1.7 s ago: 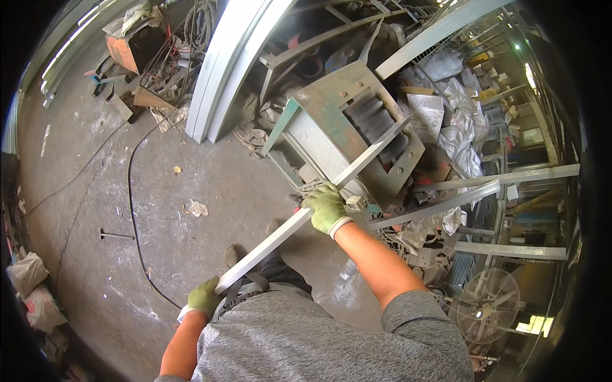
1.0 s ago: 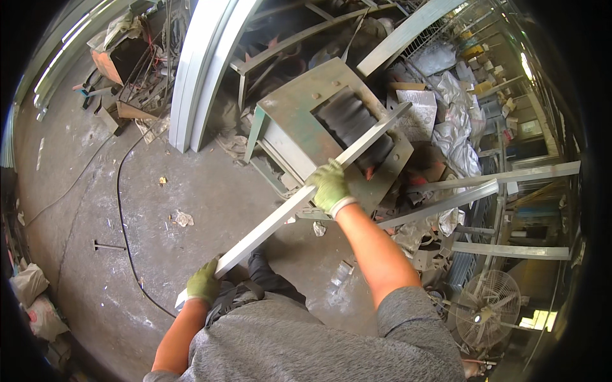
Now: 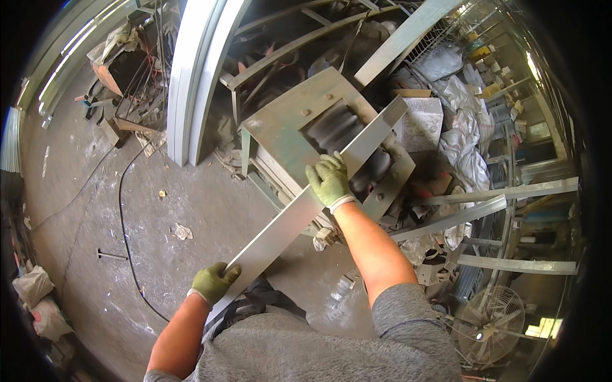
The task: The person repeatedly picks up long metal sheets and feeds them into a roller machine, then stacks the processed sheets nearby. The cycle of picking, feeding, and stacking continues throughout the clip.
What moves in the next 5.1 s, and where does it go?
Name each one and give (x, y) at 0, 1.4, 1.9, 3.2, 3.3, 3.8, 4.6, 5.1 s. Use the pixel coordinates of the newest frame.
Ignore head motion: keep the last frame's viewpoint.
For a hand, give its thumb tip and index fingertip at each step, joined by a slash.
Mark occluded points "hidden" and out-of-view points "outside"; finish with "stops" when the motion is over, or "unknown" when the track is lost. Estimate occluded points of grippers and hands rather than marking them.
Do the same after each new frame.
long flat metal bar: (298, 215) (245, 261) (271, 236) (285, 218) (282, 221) (254, 245) (290, 213) (290, 218)
left hand: (241, 272)/(230, 271) (174, 313)/(175, 316) (200, 287)/(197, 290) (218, 292)/(223, 277) (210, 301)/(216, 284) (178, 325)/(182, 309) (235, 262)/(226, 261) (236, 268)/(225, 270)
right hand: (310, 168)/(315, 171) (231, 244)/(240, 247) (275, 196)/(283, 205) (272, 187)/(284, 197) (261, 198)/(274, 208) (209, 256)/(224, 266) (290, 169)/(297, 180) (287, 177)/(295, 189)

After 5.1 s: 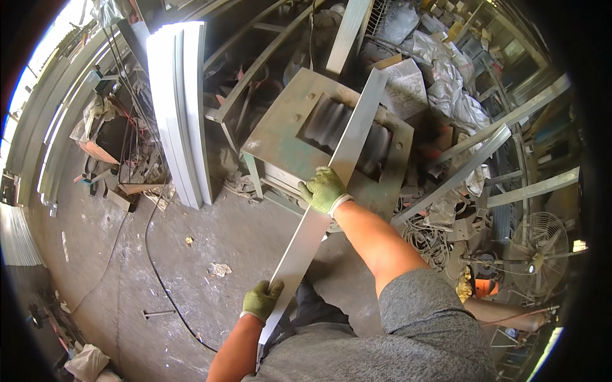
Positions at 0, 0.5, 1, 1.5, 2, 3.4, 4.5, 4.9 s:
long flat metal bar: (317, 220) (301, 245) (285, 275) (279, 292) (238, 283) (157, 109) (165, 99) (165, 99)
left hand: (282, 284)/(272, 289) (258, 317)/(252, 321) (248, 337)/(244, 338) (237, 356)/(234, 357) (215, 356)/(212, 353) (184, 152)/(161, 136) (229, 147)/(227, 145) (222, 140)/(218, 136)
right hand: (301, 183)/(312, 192) (275, 234)/(289, 239) (261, 265)/(275, 269) (246, 293)/(259, 295) (301, 199)/(299, 181) (352, 232)/(349, 234) (321, 247)/(322, 248) (319, 248)/(321, 247)

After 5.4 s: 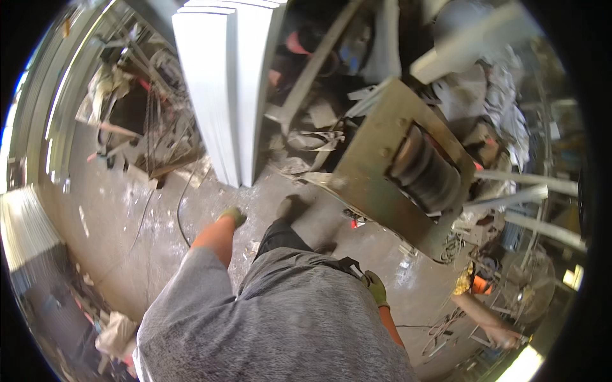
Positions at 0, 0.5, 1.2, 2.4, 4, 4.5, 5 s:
long flat metal bar: (502, 202) (502, 202) (502, 202) (505, 199) (444, 280) (414, 292) (391, 266)
left hand: (245, 215)/(239, 215) (278, 234)/(271, 225) (325, 253)/(313, 246) (387, 255)/(376, 255) (322, 312)/(313, 304) (338, 333)/(332, 324) (318, 348)/(314, 338)
right hand: (363, 276)/(364, 272) (364, 299)/(362, 296) (408, 296)/(407, 297) (498, 187)/(506, 196) (478, 270)/(476, 258) (425, 273)/(417, 265) (398, 257)/(389, 250)

